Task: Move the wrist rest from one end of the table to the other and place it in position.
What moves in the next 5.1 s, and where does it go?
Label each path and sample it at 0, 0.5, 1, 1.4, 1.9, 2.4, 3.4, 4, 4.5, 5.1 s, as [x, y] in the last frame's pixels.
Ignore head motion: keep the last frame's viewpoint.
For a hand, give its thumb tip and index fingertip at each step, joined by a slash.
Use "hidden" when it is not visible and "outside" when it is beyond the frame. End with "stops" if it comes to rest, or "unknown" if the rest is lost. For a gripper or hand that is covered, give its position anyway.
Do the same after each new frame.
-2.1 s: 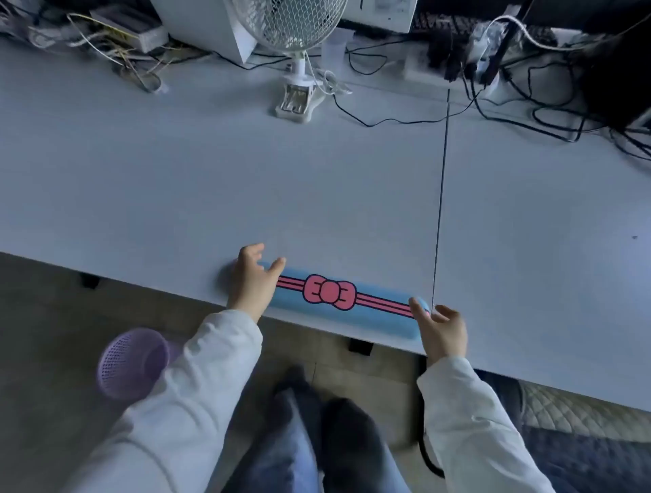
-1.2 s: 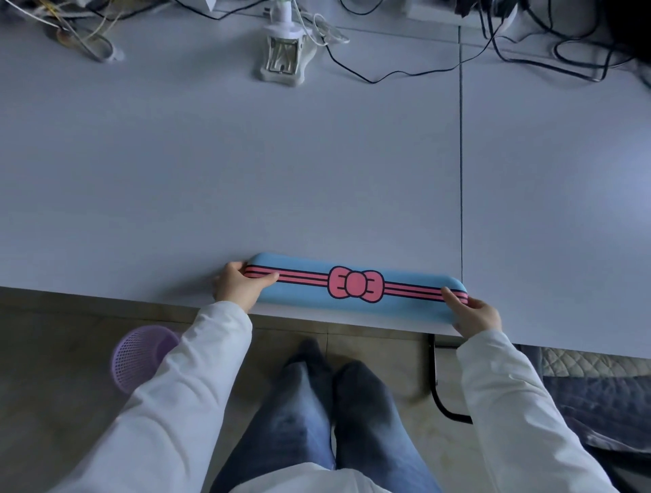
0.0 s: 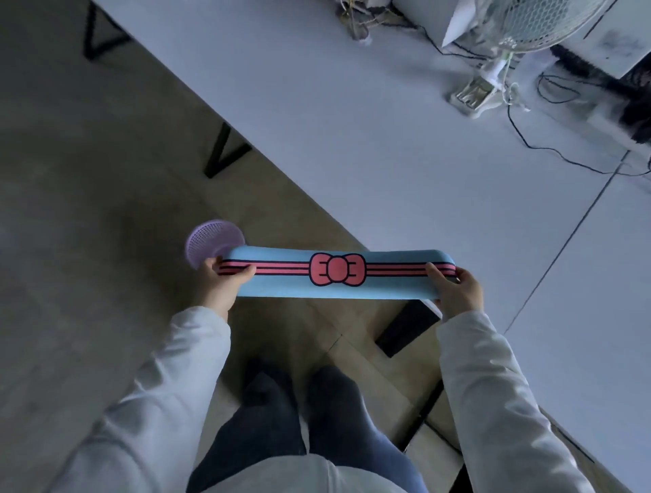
light blue wrist rest with pink bow: [338, 271] [124, 279] outside outside outside outside outside outside outside outside
left hand: [256, 266]/[236, 259] [34, 308]/[30, 307] outside outside outside outside outside outside outside outside
right hand: [424, 263]/[432, 266] [226, 238]/[233, 239] [77, 217]/[110, 215] [40, 152]/[48, 153] outside outside outside outside outside outside

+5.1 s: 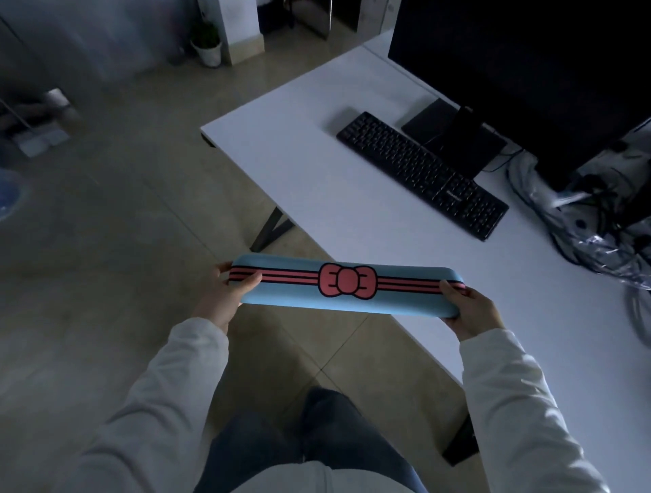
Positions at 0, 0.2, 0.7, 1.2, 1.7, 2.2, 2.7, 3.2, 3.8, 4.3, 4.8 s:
light blue wrist rest with pink bow: [348, 283] [357, 266] [364, 235] [369, 242] [371, 244] [374, 244] [373, 247] [373, 245] [381, 224] stops
left hand: [265, 273]/[240, 264] [287, 239]/[266, 235] [313, 179]/[303, 171] [339, 177]/[334, 167] [347, 180]/[342, 168] [351, 166]/[349, 159] [351, 177]/[343, 171] [341, 184]/[340, 173] [334, 173]/[326, 164] [333, 164]/[326, 158] [376, 210]/[390, 201]
right hand: [437, 283]/[438, 285] [441, 274]/[443, 276] [428, 268]/[429, 270] [424, 288]/[424, 294] [420, 291]/[420, 304] [423, 295]/[430, 316] [420, 289]/[425, 318] [418, 283]/[429, 299] [441, 248]/[453, 257] [449, 248]/[462, 258] [390, 204]/[397, 204]

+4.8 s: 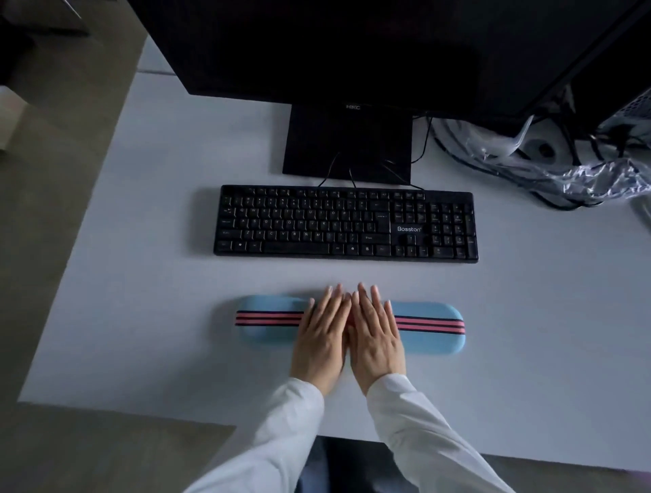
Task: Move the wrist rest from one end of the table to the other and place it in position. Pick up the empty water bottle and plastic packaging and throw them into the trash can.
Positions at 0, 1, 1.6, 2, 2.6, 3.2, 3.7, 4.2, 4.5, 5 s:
left hand: [342, 327]/[347, 296] [247, 318]/[241, 293] [318, 336]/[324, 318] [525, 445]/[524, 416] outside outside outside outside outside outside
right hand: [355, 313]/[356, 291] [421, 326]/[438, 295] [523, 414]/[536, 395] outside outside outside outside outside outside outside

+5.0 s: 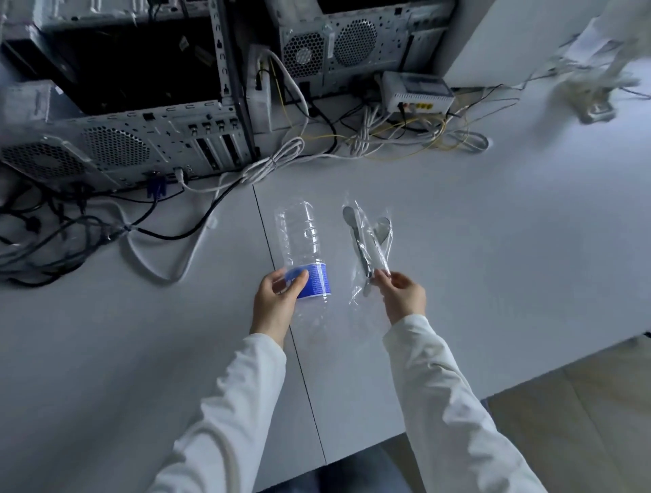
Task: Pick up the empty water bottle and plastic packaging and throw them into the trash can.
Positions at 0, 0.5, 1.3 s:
clear water bottle with blue label: [304, 266] [415, 343] [587, 465]
clear plastic packaging: [367, 254] [493, 387] outside
left hand: [311, 270]/[292, 268] [417, 348]/[394, 329] [596, 470]/[560, 440]
right hand: [374, 272]/[370, 279] [498, 390]/[495, 390] outside

